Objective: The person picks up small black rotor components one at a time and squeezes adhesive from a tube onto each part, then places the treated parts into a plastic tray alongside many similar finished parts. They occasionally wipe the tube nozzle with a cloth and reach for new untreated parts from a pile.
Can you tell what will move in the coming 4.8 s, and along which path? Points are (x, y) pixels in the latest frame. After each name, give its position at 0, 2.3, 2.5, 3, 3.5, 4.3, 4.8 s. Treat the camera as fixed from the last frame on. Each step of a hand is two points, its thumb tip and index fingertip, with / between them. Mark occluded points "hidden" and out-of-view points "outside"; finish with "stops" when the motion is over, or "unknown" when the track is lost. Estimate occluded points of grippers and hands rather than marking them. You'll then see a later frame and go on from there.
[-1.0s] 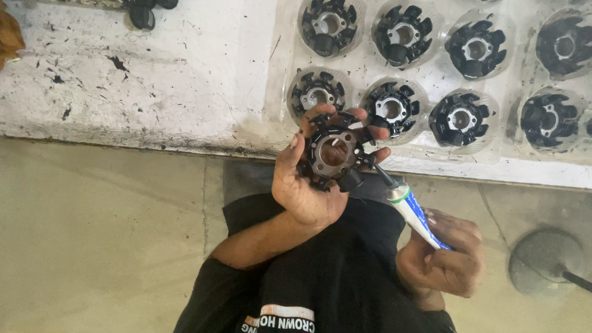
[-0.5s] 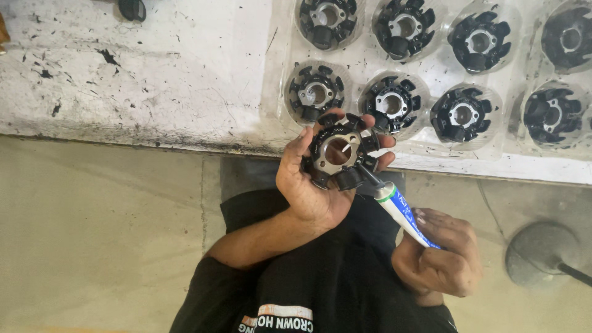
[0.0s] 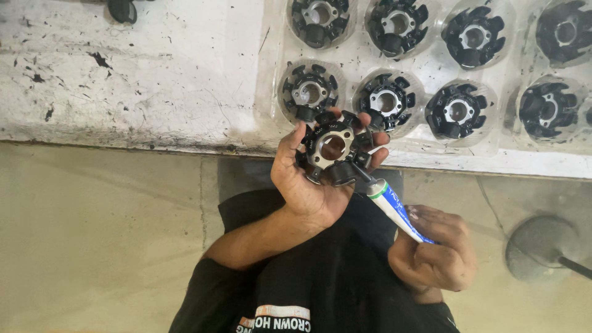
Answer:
blue and white adhesive tube: (392, 206) (417, 167) (420, 155) (442, 145) (394, 202) (385, 207) (388, 208)
black round rotor with metal hub: hidden hidden hidden (329, 46) (318, 142) (330, 168) (332, 159)
left hand: (296, 125)/(337, 118) outside outside (302, 69)/outside (305, 152)/(328, 115) (345, 178)/(356, 145) (342, 164)/(355, 137)
right hand: (410, 210)/(423, 245) (409, 176)/(421, 196) (412, 165)/(421, 186) (438, 157)/(447, 178) (407, 204)/(430, 228) (408, 207)/(417, 246) (415, 210)/(421, 249)

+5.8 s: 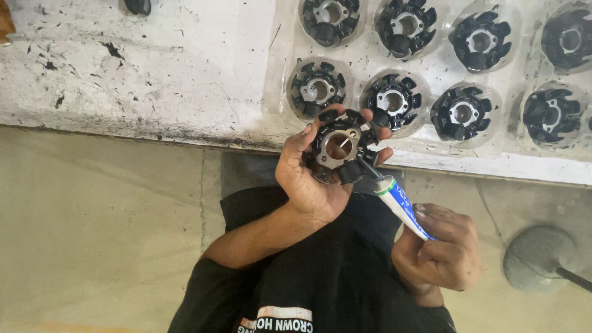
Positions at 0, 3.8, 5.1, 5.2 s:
blue and white adhesive tube: (399, 203) (411, 158) (373, 185) (378, 192)
black round rotor with metal hub: hidden outside (348, 150) (337, 140)
left hand: (306, 129)/(341, 115) outside (323, 164)/(338, 108) (301, 144)/(339, 98)
right hand: (416, 205)/(426, 242) (416, 167)/(414, 189) (378, 203)/(397, 212) (379, 207)/(404, 217)

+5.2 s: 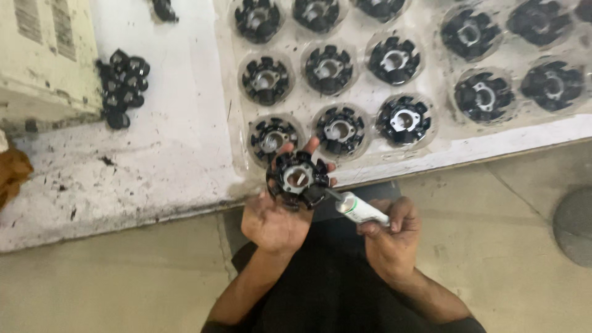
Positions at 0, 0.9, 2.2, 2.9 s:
blue and white adhesive tube: (361, 211) (364, 235) (380, 231) (374, 230)
black round rotor with metal hub: (298, 179) (295, 199) (292, 194) (300, 194)
left hand: (264, 192)/(290, 143) (289, 216)/(306, 182) (254, 194)/(282, 172) (265, 186)/(297, 169)
right hand: (365, 225)/(393, 227) (386, 244)/(401, 258) (391, 247)/(414, 263) (388, 244)/(409, 261)

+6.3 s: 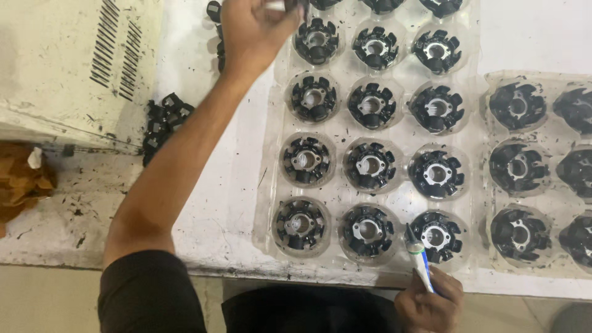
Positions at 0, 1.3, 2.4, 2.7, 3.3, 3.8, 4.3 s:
blue and white adhesive tube: (420, 264) (386, 321) (386, 322) (383, 320) (394, 323) (384, 320) (377, 323)
small black coil component: (285, 6) (332, 279) (333, 274) (333, 272) (333, 288) (334, 289) (327, 290)
left hand: (301, 15)/outside (330, 288)/(335, 262) (335, 287)/(334, 256) (338, 286)/(333, 252) (333, 306)/(336, 268) (325, 305)/(335, 271) (311, 298)/(333, 282)
right hand: (418, 269)/(420, 294) (407, 325)/outside (405, 326)/outside (403, 328)/outside (406, 322)/outside (404, 324)/outside (396, 332)/outside

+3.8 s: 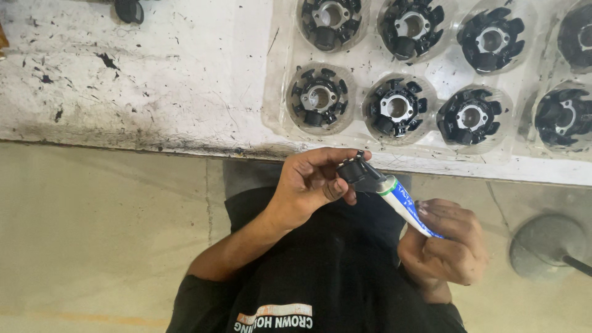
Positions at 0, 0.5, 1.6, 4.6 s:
blue and white adhesive tube: (401, 201) (395, 203) (366, 213) (417, 177)
small black coil component: (352, 169) (345, 169) (329, 159) hidden
left hand: (342, 184)/(355, 152) (328, 177)/(352, 163) (334, 177)/(325, 140) unknown
right hand: (423, 204)/(433, 238) (415, 210)/(427, 244) (386, 226)/(401, 256) (410, 194)/(441, 208)

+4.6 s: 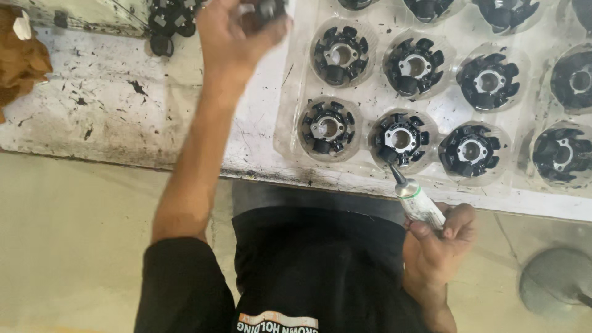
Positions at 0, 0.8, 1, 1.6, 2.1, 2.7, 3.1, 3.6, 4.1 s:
blue and white adhesive tube: (421, 205) (393, 235) (393, 238) (394, 239) (393, 238) (399, 241) (395, 238) (391, 236) (418, 236)
small black coil component: hidden (343, 191) (344, 195) (344, 193) (342, 191) (348, 208) (348, 208) (342, 205) (316, 166)
right hand: (414, 222)/(444, 237) (411, 236)/(430, 272) (413, 240)/(428, 277) (414, 240)/(427, 282) (411, 242)/(426, 281) (419, 246)/(431, 285) (412, 242)/(426, 279) (409, 244)/(423, 281) (418, 233)/(443, 274)

